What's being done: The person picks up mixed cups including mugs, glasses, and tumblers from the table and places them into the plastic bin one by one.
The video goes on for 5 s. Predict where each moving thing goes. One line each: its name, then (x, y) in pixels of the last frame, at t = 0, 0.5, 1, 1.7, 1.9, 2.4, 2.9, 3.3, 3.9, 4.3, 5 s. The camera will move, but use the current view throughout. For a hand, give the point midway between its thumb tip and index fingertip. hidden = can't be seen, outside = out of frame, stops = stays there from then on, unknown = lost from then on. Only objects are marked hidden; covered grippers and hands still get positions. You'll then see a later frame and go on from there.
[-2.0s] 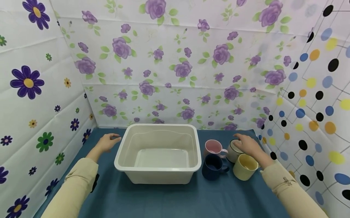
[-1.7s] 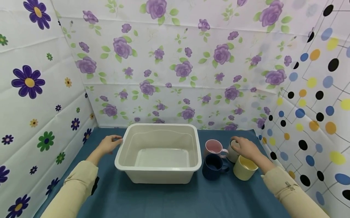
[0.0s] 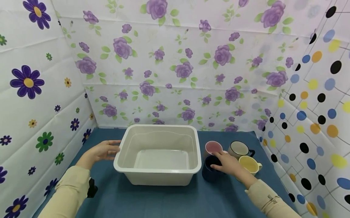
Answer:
right hand: (208, 158) (206, 159) (204, 161) (203, 163) (202, 164) (202, 166) (203, 167) (203, 166) (204, 164) (204, 163) (206, 157)

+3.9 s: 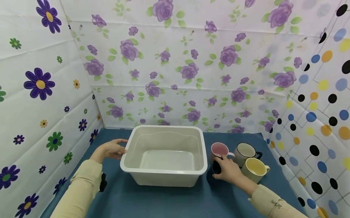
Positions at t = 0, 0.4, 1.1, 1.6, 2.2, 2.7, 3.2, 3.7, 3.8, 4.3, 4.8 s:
dark blue mug: (217, 173) (216, 172) (218, 167) (220, 159) (219, 154) (210, 151) (200, 149) (189, 149) (187, 150) (178, 154) (168, 153)
right hand: (210, 166) (210, 164) (212, 158) (211, 150) (209, 145) (200, 141) (190, 140) (178, 141) (176, 142) (167, 146) (158, 146)

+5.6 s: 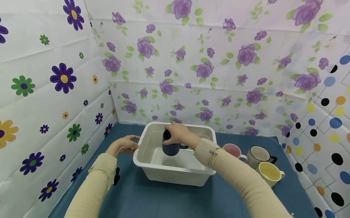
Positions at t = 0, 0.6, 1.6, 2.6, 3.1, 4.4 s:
dark blue mug: (172, 143) (167, 142) (166, 148) stops
right hand: (163, 136) (160, 135) (159, 141) (158, 146) (158, 145) (161, 145)

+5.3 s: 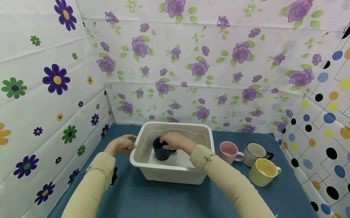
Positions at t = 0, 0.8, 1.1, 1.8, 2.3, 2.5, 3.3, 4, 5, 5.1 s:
right hand: (160, 144) (168, 144) (173, 144) (188, 149) (203, 151) (208, 153) (231, 163) (237, 162) (250, 163) (250, 164)

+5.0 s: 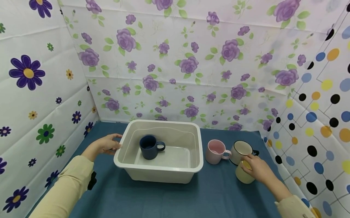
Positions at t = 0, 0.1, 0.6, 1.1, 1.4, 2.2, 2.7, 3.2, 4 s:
yellow mug: (247, 171) (247, 171) (247, 171) (248, 171) (248, 172) (249, 173) (252, 174) (248, 173) (227, 162)
right hand: (237, 161) (237, 162) (240, 165) (240, 165) (240, 165) (240, 168) (240, 166) (240, 165) (224, 153)

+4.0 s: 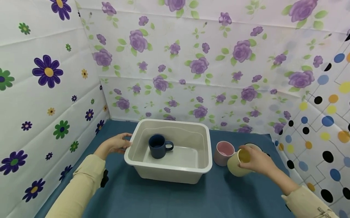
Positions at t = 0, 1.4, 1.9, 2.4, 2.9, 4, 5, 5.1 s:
yellow mug: (240, 163) (226, 141) (219, 137) (211, 134) (206, 134) (189, 137) (184, 143) (184, 143)
right hand: (234, 155) (218, 131) (210, 128) (202, 126) (196, 126) (179, 129) (176, 134) (175, 135)

